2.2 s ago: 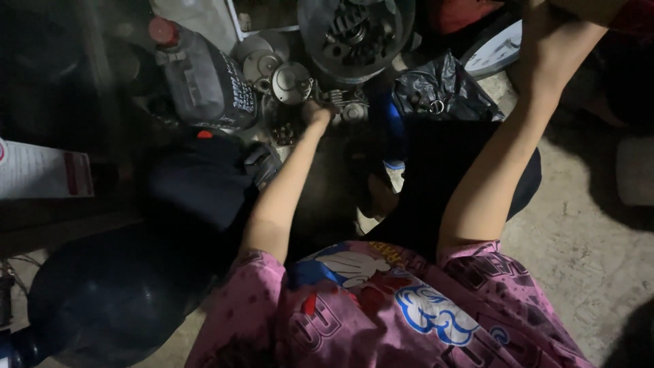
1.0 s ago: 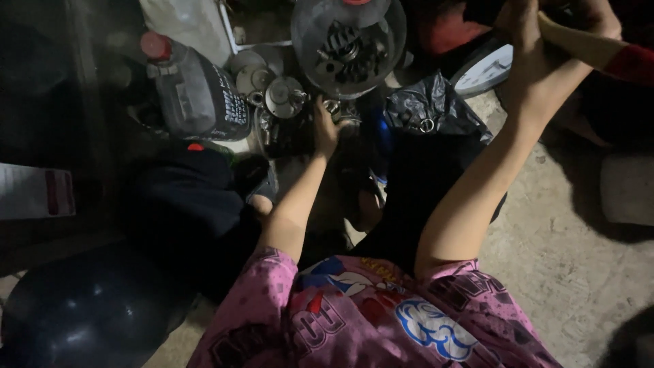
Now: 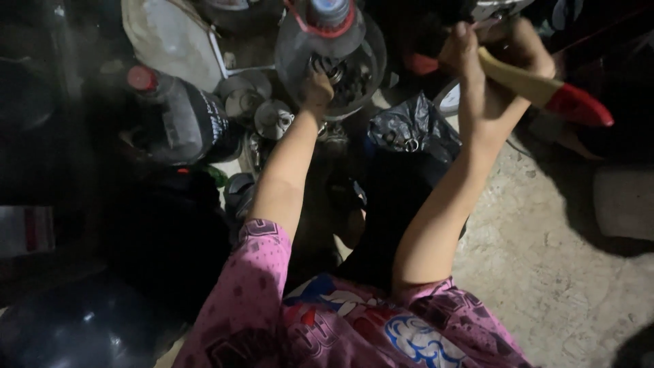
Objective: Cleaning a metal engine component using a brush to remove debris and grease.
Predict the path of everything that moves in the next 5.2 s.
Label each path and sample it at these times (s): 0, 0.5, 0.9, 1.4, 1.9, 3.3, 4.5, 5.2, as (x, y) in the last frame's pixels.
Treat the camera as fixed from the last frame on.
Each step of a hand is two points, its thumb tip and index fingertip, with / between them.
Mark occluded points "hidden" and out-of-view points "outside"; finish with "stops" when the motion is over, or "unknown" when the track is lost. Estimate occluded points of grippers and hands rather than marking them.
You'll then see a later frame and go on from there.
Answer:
wooden paintbrush with red handle tip: (519, 81) (518, 85) (516, 79) (522, 77) (524, 81) (508, 58) (331, 143) (280, 175)
left hand: (327, 82)/(315, 62) (317, 85)/(319, 80) (315, 91)/(318, 82) (320, 103)/(319, 84) (315, 102)/(317, 84) (347, 54)/(355, 54) (196, 75)/(200, 65) (169, 79)/(183, 77)
right hand: (465, 22)/(469, 46) (456, 23)/(457, 42) (460, 21)/(469, 42) (468, 19)/(469, 44) (472, 21)/(469, 39) outside/(460, 22) (278, 92)/(288, 96) (240, 128)/(250, 124)

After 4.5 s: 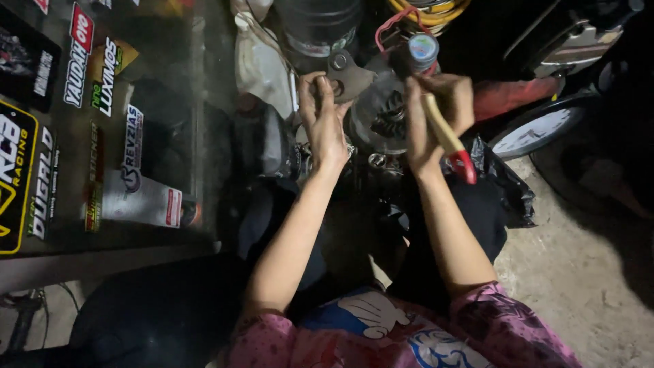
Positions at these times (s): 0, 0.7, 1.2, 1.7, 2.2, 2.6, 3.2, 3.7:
wooden paintbrush with red handle tip: (438, 123) (380, 155) (389, 148) (412, 135) (418, 131) (420, 133) (392, 148) (392, 146)
left hand: (320, 78)/(321, 73) (319, 73)/(326, 74) (317, 71)/(323, 73) (324, 71)/(329, 71) (327, 71)/(330, 73) (325, 70)/(328, 70) (321, 70)/(325, 69) (331, 68)/(334, 71)
right hand: (403, 84)/(412, 86) (356, 115)/(362, 113) (358, 109)/(369, 113) (382, 93)/(389, 105) (388, 90)/(398, 100) (390, 92)/(400, 103) (365, 112)/(375, 118) (361, 114)/(370, 116)

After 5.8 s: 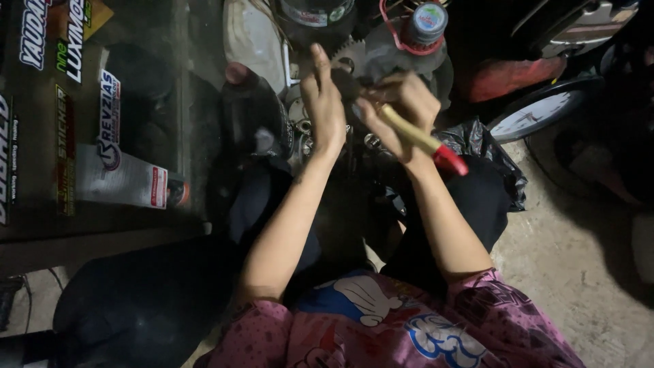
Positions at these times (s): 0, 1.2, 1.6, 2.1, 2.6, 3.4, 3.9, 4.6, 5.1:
wooden paintbrush with red handle tip: (403, 125) (428, 126) (427, 129) (415, 128) (394, 134) (408, 128) (389, 143) (410, 130) (399, 139)
left hand: (320, 53)/(324, 59) (335, 59)/(355, 90) (337, 60)/(354, 95) (332, 55)/(356, 86) (327, 52)/(347, 84) (332, 53)/(351, 84) (332, 54)/(351, 83) (327, 55)/(354, 80) (326, 55)/(341, 93)
right hand: (364, 97)/(375, 101) (401, 72)/(403, 99) (400, 77)/(408, 89) (388, 81)/(399, 92) (367, 91)/(379, 97) (380, 79)/(394, 90) (365, 95)/(378, 105) (385, 77)/(396, 86) (377, 90)/(389, 97)

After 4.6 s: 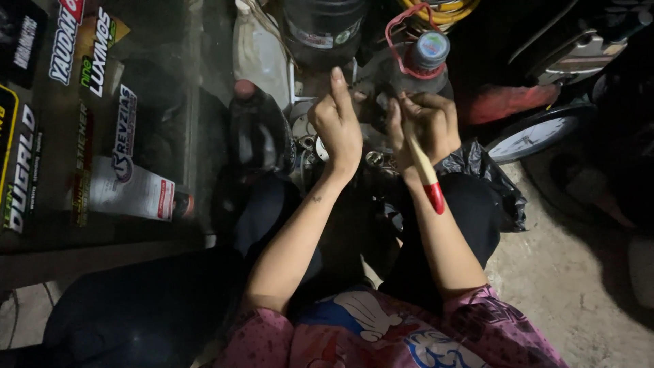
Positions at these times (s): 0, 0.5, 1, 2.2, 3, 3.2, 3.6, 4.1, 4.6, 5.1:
wooden paintbrush with red handle tip: (416, 151) (405, 159) (383, 163) (422, 143) (425, 145) (405, 157) (404, 159) (427, 145) (452, 118) (451, 109)
left hand: (337, 78)/(361, 101) (336, 78)/(349, 113) (334, 79)/(356, 107) (322, 81)/(351, 86) (336, 75)/(346, 112) (348, 74)/(346, 118) (332, 72)/(344, 116) (344, 77)/(362, 103) (344, 77)/(356, 104) (347, 78)/(360, 96)
right hand: (393, 101)/(403, 109) (384, 112)/(396, 119) (363, 134)/(378, 133) (382, 108)/(394, 109) (390, 102)/(401, 112) (376, 112)/(387, 119) (379, 113)/(389, 122) (398, 100)/(408, 114) (406, 92)/(418, 101) (408, 89)/(420, 96)

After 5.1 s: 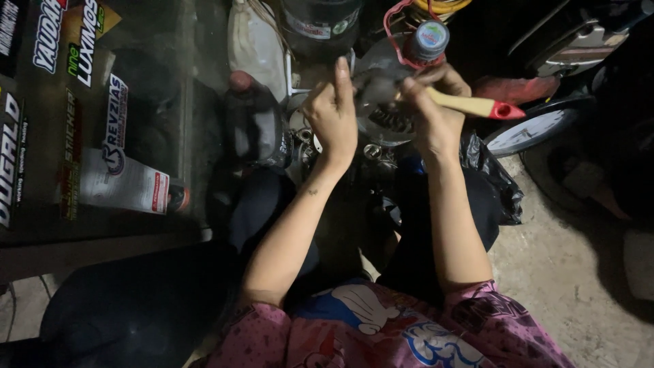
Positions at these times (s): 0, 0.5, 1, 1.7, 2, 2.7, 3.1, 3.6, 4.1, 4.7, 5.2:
wooden paintbrush with red handle tip: (450, 101) (451, 98) (451, 98) (441, 99) (449, 96) (438, 101) (442, 98) (442, 99) (440, 98) (449, 112) (452, 118)
metal shaft with toothed sector gear: (356, 82) (359, 81) (359, 82) (360, 86) (363, 83) (363, 83) (357, 80) (359, 81) (357, 82) (351, 87) (362, 108)
left hand: (343, 69)/(357, 88) (349, 70)/(359, 88) (348, 70)/(359, 87) (350, 72)/(364, 91) (355, 73)/(363, 94) (357, 75)/(360, 89) (366, 77)/(363, 86) (369, 79)/(361, 98) (367, 77)/(361, 93) (336, 60)/(333, 106) (355, 78)/(365, 92)

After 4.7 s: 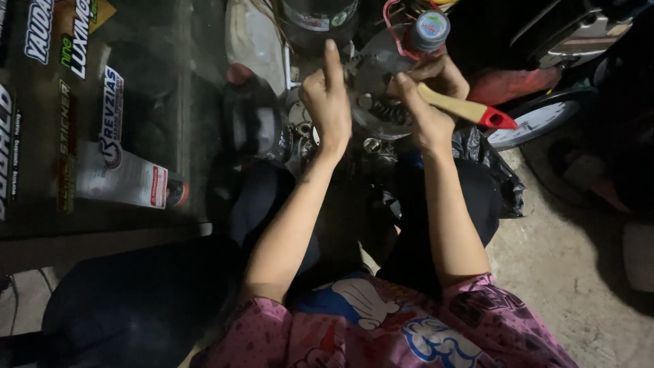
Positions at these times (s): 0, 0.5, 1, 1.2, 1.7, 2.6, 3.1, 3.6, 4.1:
wooden paintbrush with red handle tip: (448, 103) (451, 109) (454, 106) (473, 105) (405, 151) (392, 159) (400, 156) (372, 168) (373, 168)
metal shaft with toothed sector gear: (348, 78) (360, 101) (366, 106) (361, 101) (330, 83) (329, 81) (328, 82) (342, 85) (332, 81)
left hand: (332, 50)/(330, 98) (353, 69)/(363, 84) (363, 76)/(368, 85) (352, 69)/(361, 81) (306, 61)/(323, 65) (320, 63)/(326, 71) (301, 60)/(322, 69) (311, 68)/(330, 80) (304, 60)/(314, 74)
right hand: (403, 73)/(416, 85) (401, 82)/(415, 88) (404, 84)/(420, 88) (432, 69)/(444, 79) (381, 98)/(389, 113) (369, 111)/(380, 126) (375, 105)/(384, 118) (352, 131)/(358, 139) (350, 126)/(358, 135)

